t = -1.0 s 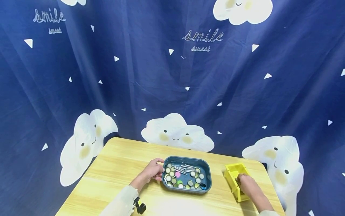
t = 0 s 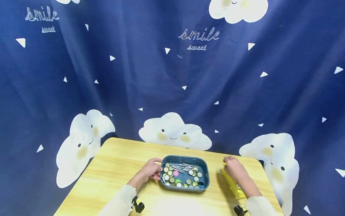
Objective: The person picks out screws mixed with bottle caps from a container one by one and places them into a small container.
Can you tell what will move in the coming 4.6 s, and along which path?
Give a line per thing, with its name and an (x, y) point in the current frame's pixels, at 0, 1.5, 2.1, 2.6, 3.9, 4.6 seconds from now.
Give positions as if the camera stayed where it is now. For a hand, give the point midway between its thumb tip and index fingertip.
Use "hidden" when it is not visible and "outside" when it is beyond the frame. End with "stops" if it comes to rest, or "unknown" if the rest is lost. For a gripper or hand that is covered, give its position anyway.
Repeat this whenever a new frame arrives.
silver metal screw: hidden hidden hidden (182, 166) (188, 164) (207, 164)
right hand: (226, 165) (187, 171) (184, 171) (184, 171) (192, 168) (209, 166)

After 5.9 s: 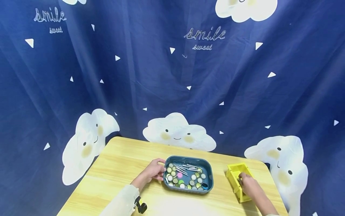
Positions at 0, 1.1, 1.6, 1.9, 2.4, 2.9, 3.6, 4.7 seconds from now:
right hand: (240, 180) (242, 175) (233, 166) (222, 162) (203, 163) (195, 170) (192, 174) (199, 168)

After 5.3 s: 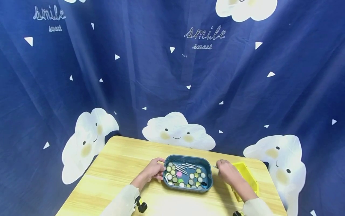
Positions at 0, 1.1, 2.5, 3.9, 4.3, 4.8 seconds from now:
silver metal screw: (215, 167) (238, 178) hidden hidden hidden hidden
right hand: (221, 171) (241, 181) (235, 169) (192, 166) (189, 168) (189, 169)

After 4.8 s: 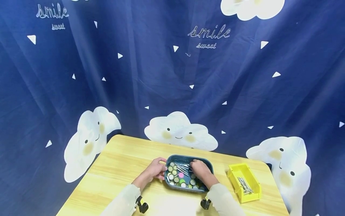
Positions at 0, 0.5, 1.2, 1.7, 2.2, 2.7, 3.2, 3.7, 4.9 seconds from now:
silver metal screw: (189, 166) (189, 166) (192, 165) (201, 164) (215, 164) (234, 170) (242, 175) (241, 178) hidden
right hand: (191, 169) (190, 169) (195, 169) (204, 168) (217, 167) (236, 173) (244, 179) (243, 181) (221, 161)

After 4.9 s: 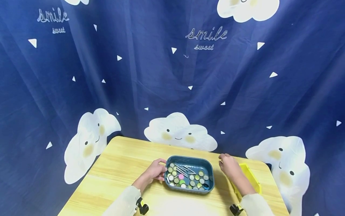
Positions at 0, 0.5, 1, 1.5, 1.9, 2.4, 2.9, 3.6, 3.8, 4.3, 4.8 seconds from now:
silver metal screw: hidden hidden hidden hidden (186, 167) (186, 167) (189, 165) (200, 163) (205, 163) (220, 165) (236, 171)
right hand: (220, 162) (201, 164) (190, 166) (188, 169) (187, 168) (188, 168) (191, 167) (203, 166) (208, 167) (223, 168) (236, 172)

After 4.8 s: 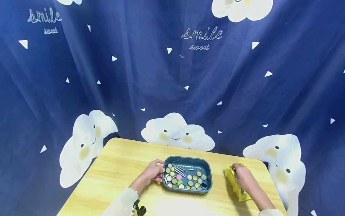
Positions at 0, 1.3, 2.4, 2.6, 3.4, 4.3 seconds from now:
right hand: (233, 171) (237, 175) (194, 166) (189, 167) (174, 177) (174, 178)

